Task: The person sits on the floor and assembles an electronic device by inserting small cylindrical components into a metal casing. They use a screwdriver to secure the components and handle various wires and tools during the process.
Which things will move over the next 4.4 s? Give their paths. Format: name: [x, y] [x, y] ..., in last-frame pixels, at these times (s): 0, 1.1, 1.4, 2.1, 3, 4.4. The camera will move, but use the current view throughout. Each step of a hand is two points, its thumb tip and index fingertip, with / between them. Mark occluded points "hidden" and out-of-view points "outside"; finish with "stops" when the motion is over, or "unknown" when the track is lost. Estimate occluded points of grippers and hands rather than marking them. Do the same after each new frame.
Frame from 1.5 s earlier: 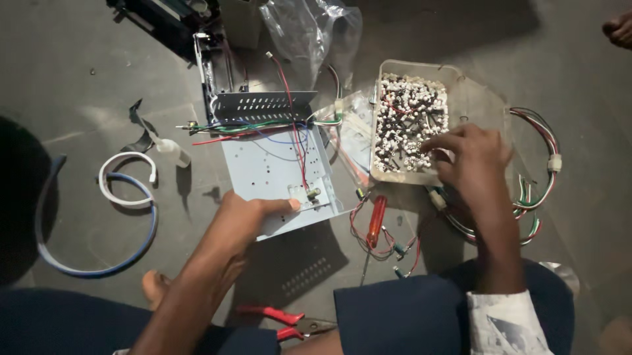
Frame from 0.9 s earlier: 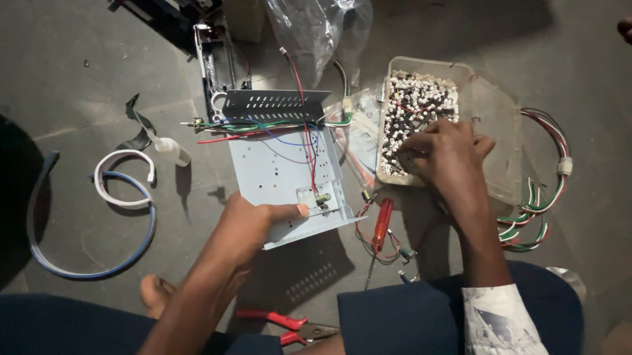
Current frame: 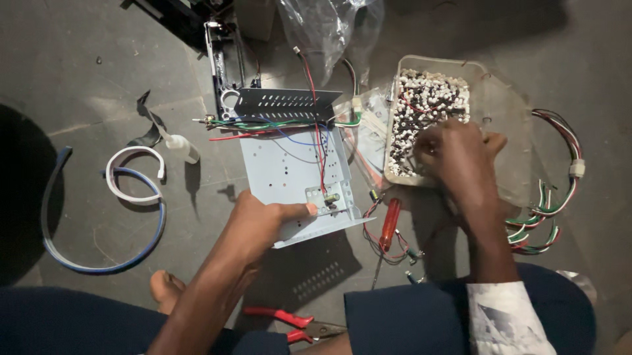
grey metal casing with black vented side and attached wires: [297, 171] [301, 173] [300, 172] [299, 172] [298, 170] [324, 156]
left hand: [310, 213]/[307, 200] [317, 211]/[311, 197] [314, 212]/[309, 198] [315, 211]/[310, 194] [312, 209]/[308, 192] [334, 194]/[323, 188]
right hand: [418, 158]/[416, 151] [407, 159]/[412, 150] [410, 156]/[410, 147] [411, 160]/[410, 146] [423, 136]/[428, 126] [358, 195]/[371, 194]

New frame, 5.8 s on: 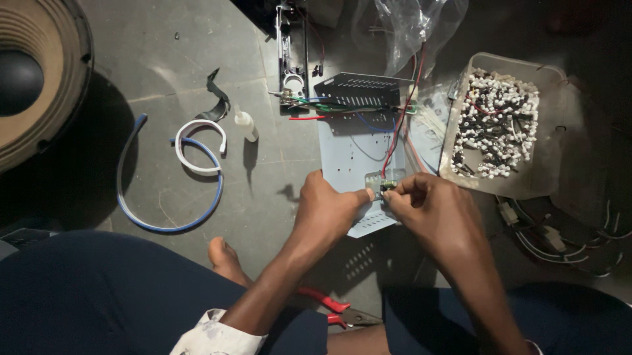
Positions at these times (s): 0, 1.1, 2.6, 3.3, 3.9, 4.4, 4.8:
grey metal casing with black vented side and attached wires: [362, 155] [363, 156] [360, 160] [354, 161] [342, 163] [343, 163] [346, 167]
left hand: [368, 193]/[358, 185] [368, 195]/[358, 189] [367, 195]/[359, 187] [361, 200]/[355, 190] [352, 198]/[346, 197] [351, 199]/[343, 197] [352, 204]/[344, 199]
right hand: [389, 197]/[400, 195] [390, 198]/[398, 200] [388, 202]/[400, 200] [379, 201]/[389, 202] [366, 203]/[375, 207] [370, 206]/[377, 205] [466, 166]/[469, 159]

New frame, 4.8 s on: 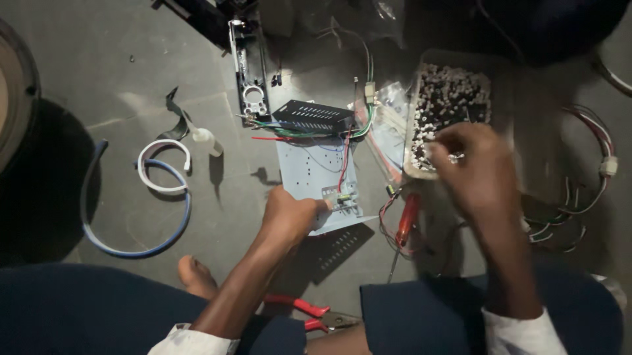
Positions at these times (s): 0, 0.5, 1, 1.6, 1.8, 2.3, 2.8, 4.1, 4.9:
grey metal casing with black vented side and attached wires: [318, 169] [314, 172] [316, 173] [317, 174] [318, 173] [318, 175] [319, 175] [309, 191] [313, 192]
left hand: [328, 205]/[320, 201] [325, 209]/[317, 203] [327, 211]/[320, 206] [327, 213]/[319, 207] [327, 212]/[319, 209] [328, 213]/[321, 207] [329, 213]/[322, 209] [318, 227]/[311, 218] [322, 229]/[315, 219]
right hand: [434, 155]/[437, 148] [443, 166]/[427, 146] [437, 162]/[426, 144] [433, 165]/[427, 149] [435, 165]/[427, 148] [436, 169]/[422, 158] [438, 172]/[430, 157] [437, 165]/[433, 135] [419, 173]/[423, 162]

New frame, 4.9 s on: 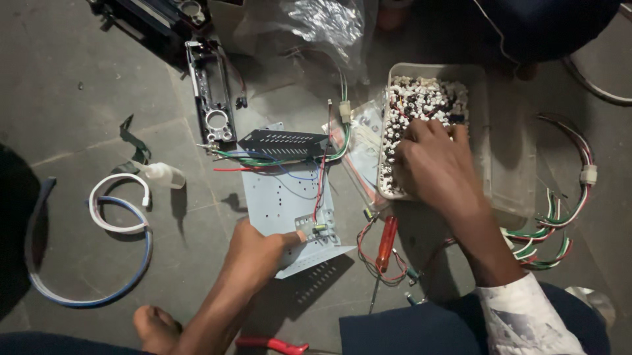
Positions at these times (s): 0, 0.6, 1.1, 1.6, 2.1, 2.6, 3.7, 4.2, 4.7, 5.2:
grey metal casing with black vented side and attached wires: [288, 198] [297, 195] [308, 184] [314, 180] [314, 179] [314, 178] stops
left hand: [300, 237]/[293, 227] [308, 234]/[304, 224] [318, 224]/[311, 216] [319, 224]/[311, 219] [320, 221]/[315, 216] stops
right hand: [401, 171]/[405, 158] [416, 141]/[426, 135] [348, 231]/[342, 215] [345, 232]/[343, 217] [342, 228]/[348, 219] [339, 228]/[344, 215] [346, 223]/[365, 199] [345, 220]/[356, 203] stops

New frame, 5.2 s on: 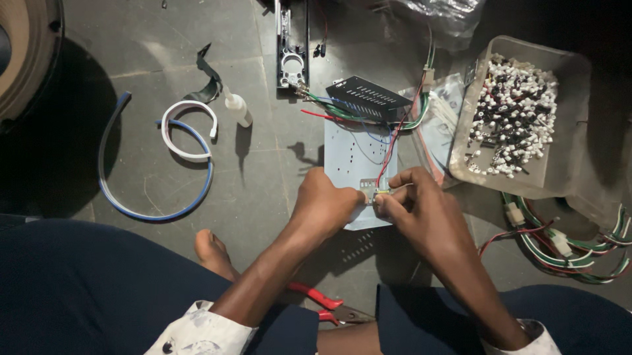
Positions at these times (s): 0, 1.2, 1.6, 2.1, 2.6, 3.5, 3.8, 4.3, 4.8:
right hand: [384, 199]/[396, 188] [385, 204]/[395, 210] [386, 204]/[393, 209] [390, 205]/[390, 207] [413, 219]/[396, 206] [407, 220]/[387, 210] [405, 222]/[385, 216] [406, 220]/[385, 211] [403, 216]/[379, 210]

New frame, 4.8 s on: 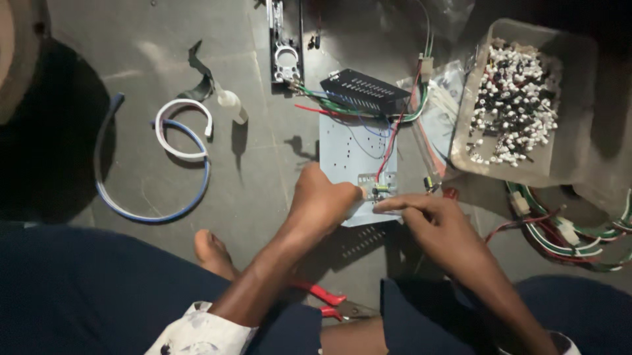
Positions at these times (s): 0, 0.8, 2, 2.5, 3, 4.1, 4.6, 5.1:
right hand: [406, 208]/[382, 204] [408, 212]/[387, 201] [410, 210]/[390, 202] [412, 211]/[390, 202] [409, 212]/[387, 204] [393, 198]/[404, 188] [385, 194]/[411, 174] [379, 197]/[411, 170]

